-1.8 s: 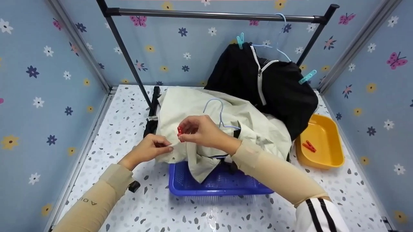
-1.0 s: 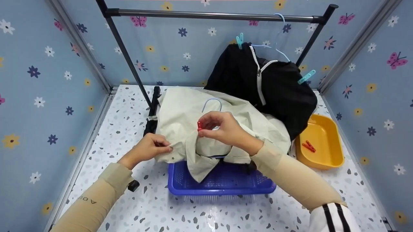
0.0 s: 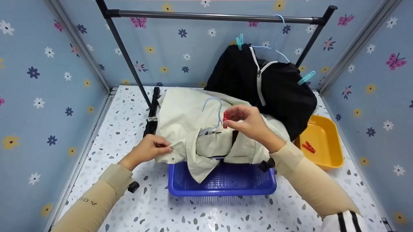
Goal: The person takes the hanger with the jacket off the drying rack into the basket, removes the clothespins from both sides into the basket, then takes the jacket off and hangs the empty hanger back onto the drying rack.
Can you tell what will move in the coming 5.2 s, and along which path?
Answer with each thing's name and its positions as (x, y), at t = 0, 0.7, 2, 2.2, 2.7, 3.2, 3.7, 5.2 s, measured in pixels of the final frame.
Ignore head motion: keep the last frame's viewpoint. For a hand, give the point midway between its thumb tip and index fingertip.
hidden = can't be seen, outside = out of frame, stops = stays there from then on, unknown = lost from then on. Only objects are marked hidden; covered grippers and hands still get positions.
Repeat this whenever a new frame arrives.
red clothespin: (225, 121) (239, 116) (266, 114) (273, 111) (288, 108) (307, 104) (322, 102) (312, 134)
right hand: (220, 117) (234, 113) (262, 108) (268, 106) (283, 102) (304, 96) (320, 95) (305, 132)

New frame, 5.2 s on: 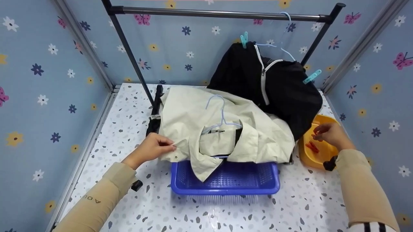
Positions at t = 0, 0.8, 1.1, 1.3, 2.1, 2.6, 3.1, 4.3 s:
red clothespin: (316, 134) (311, 146) stops
right hand: (309, 132) (305, 142) (307, 139) (311, 134) (326, 110) (329, 100) (326, 93) (286, 102)

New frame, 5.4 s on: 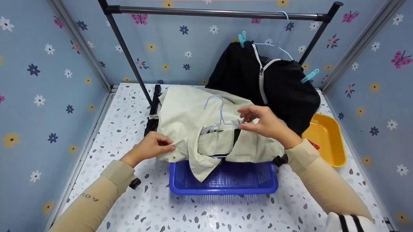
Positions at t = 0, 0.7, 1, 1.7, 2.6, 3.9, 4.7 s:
light blue wire hanger: (221, 124) (221, 124) (221, 125) (226, 125) (236, 122) (250, 114) (245, 110)
left hand: (171, 145) (175, 141) (176, 141) (175, 140) (173, 138) (170, 131) (176, 134)
right hand: (234, 118) (218, 117) (214, 120) (219, 121) (231, 118) (244, 108) (240, 105)

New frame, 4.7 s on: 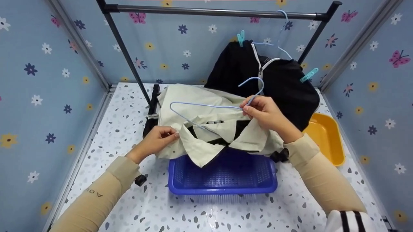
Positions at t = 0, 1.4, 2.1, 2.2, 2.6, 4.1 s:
light blue wire hanger: (244, 110) (201, 71) (208, 76) (213, 73) (224, 68) (232, 46)
left hand: (175, 134) (177, 139) (176, 137) (174, 134) (162, 113) (122, 46)
right hand: (239, 105) (199, 66) (204, 71) (208, 68) (221, 63) (230, 42)

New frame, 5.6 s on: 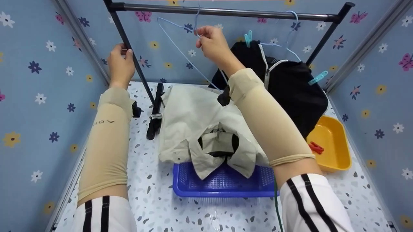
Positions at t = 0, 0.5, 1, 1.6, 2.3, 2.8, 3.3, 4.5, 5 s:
light blue wire hanger: (196, 35) (181, 43) (173, 44) (186, 43) stops
left hand: (126, 44) (126, 45) (126, 45) (126, 45) (126, 45) (126, 45) (125, 47) (160, 87) (169, 99)
right hand: (193, 33) (179, 43) (171, 45) (182, 51) (201, 58) (217, 65) (226, 73) (256, 92) (261, 105)

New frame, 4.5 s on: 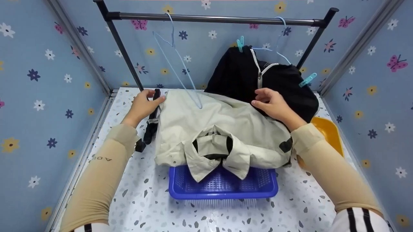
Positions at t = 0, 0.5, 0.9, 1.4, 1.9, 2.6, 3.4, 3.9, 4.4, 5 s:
beige collared jacket: (216, 127) (216, 126) (216, 126) (215, 127) (217, 130) (219, 143) stops
left hand: (156, 92) (165, 103) (169, 106) (167, 104) (165, 101) (192, 135) (194, 154) (172, 120) (169, 114) (172, 117)
right hand: (249, 95) (255, 108) (255, 112) (253, 114) (253, 107) (236, 133) (233, 149) (253, 114) (256, 120) (256, 122)

